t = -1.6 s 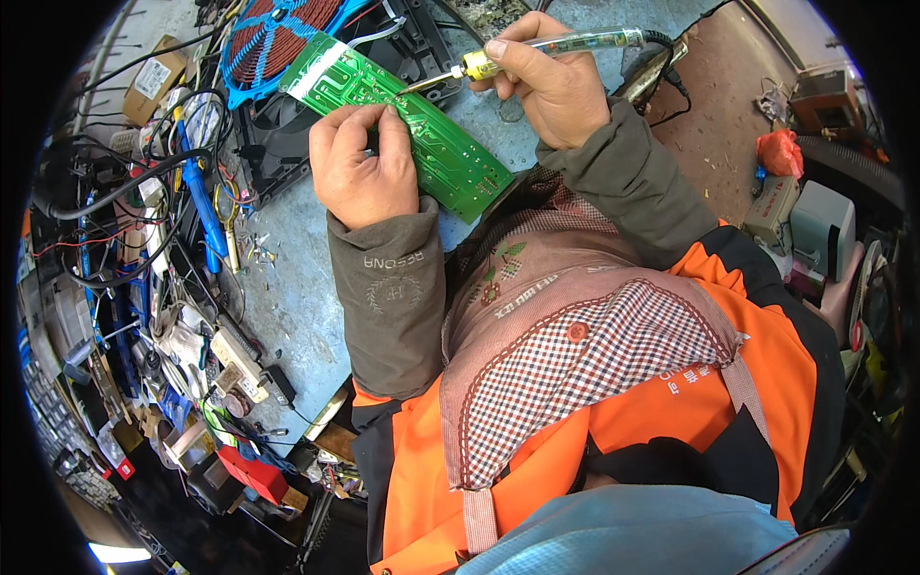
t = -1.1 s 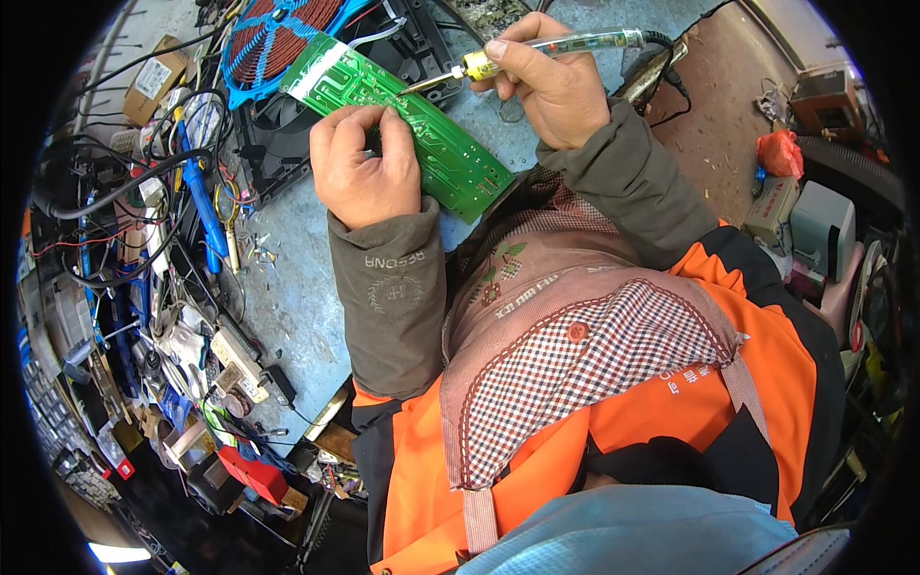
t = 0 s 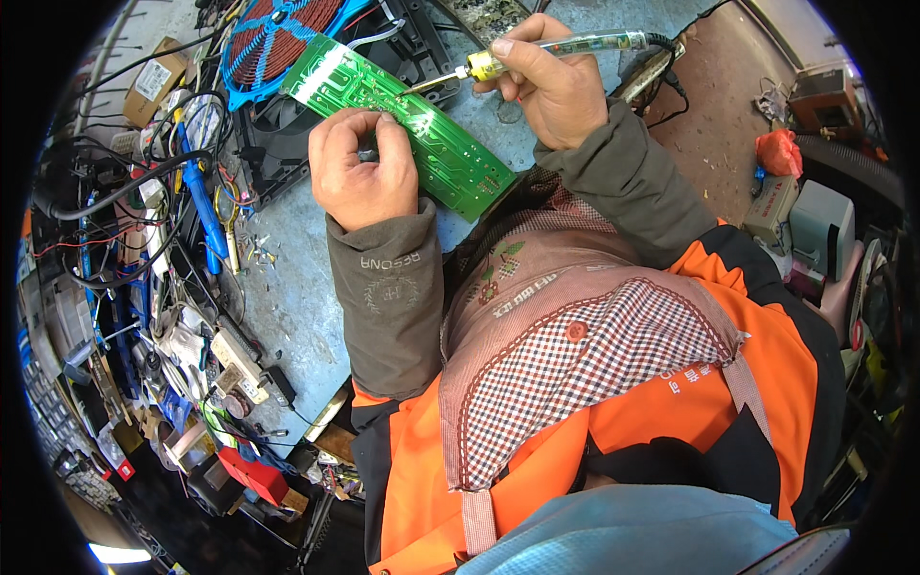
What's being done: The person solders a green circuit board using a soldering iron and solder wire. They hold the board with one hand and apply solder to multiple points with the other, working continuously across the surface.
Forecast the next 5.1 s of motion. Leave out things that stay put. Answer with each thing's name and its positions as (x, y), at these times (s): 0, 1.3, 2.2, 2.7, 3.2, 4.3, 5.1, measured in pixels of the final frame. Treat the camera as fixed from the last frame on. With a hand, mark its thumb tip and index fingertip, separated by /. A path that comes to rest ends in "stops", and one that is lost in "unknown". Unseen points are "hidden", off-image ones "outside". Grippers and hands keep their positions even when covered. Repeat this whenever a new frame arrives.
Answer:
soldering iron with clear and yellow handle: (520, 55) (518, 57) (518, 57) (521, 54) (518, 56) (523, 57) (605, 30)
short piece of solder wire: (387, 111) (387, 108) (390, 106) (390, 108) (391, 107) (392, 105) (333, 129)
left hand: (382, 123)/(379, 122) (384, 120)/(379, 118) (387, 115)/(380, 114) (386, 118)/(379, 117) (388, 117)/(379, 113) (388, 117)/(381, 113) (332, 132)/(327, 132)
right hand: (502, 46)/(496, 51) (499, 52)/(500, 55) (500, 51)/(500, 53) (505, 47)/(505, 50) (493, 50)/(496, 55) (505, 48)/(506, 53) (547, 21)/(565, 22)

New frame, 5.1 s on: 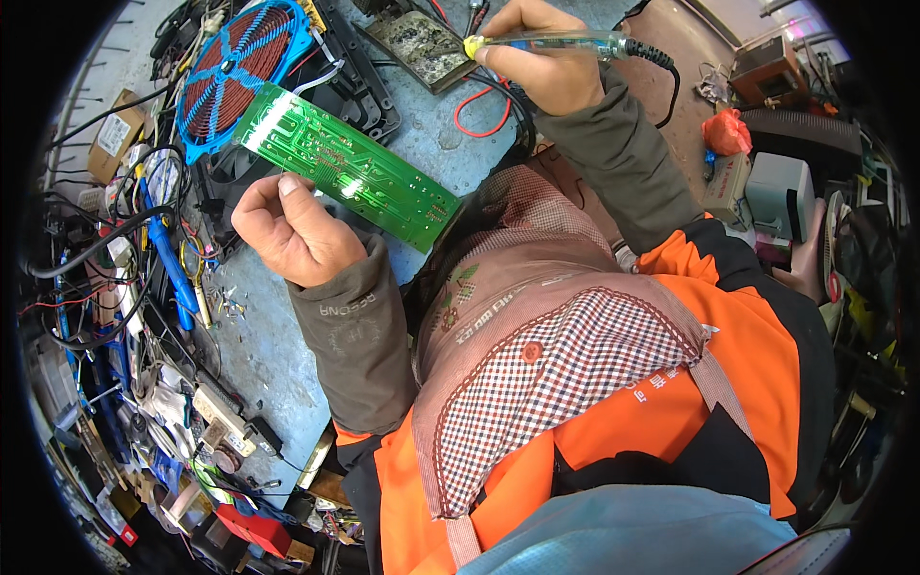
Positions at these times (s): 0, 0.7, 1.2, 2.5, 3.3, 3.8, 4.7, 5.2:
soldering iron with clear and yellow handle: (532, 43) (490, 26) (467, 87) (460, 91) (462, 89) (466, 88) stops
short piece of solder wire: (285, 174) (331, 142) (339, 144) (342, 142) (343, 142) (338, 142) (309, 142) (301, 155)
left hand: (284, 176)/(279, 177) (330, 153)/(322, 145) (337, 155)/(332, 150) (344, 154)/(335, 146) (343, 152)/(334, 146) (339, 151)/(331, 145) (310, 155)/(300, 152) (300, 159)/(295, 163)
right hand: (476, 44)/(494, 42) (469, 37)/(467, 18) (438, 93)/(440, 83) (429, 101)/(437, 89) stops

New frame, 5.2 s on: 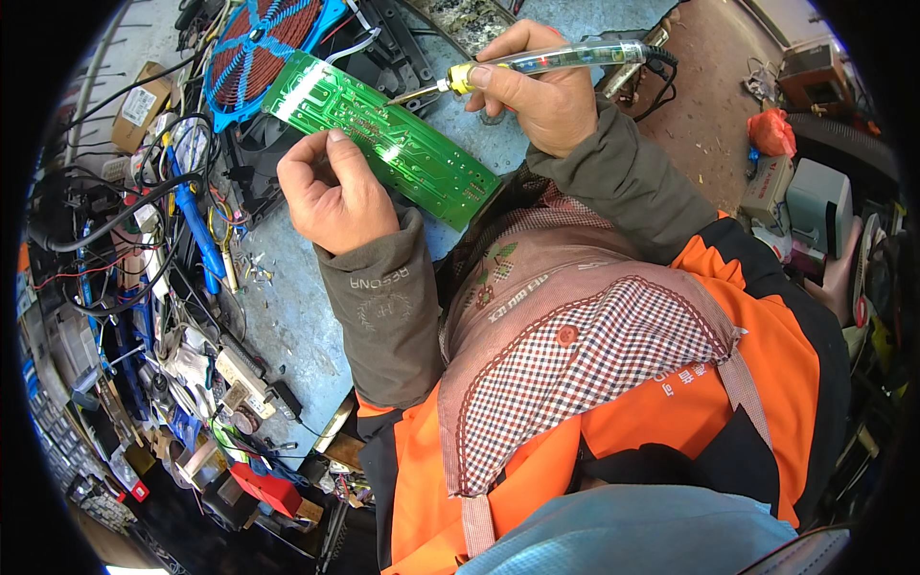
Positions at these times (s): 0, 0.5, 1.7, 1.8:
short piece of solder wire: (332, 128) (372, 121) stops
left hand: (331, 133)/(326, 136) (372, 133)/(364, 132) (371, 128)/(364, 125) (371, 128)/(364, 125)

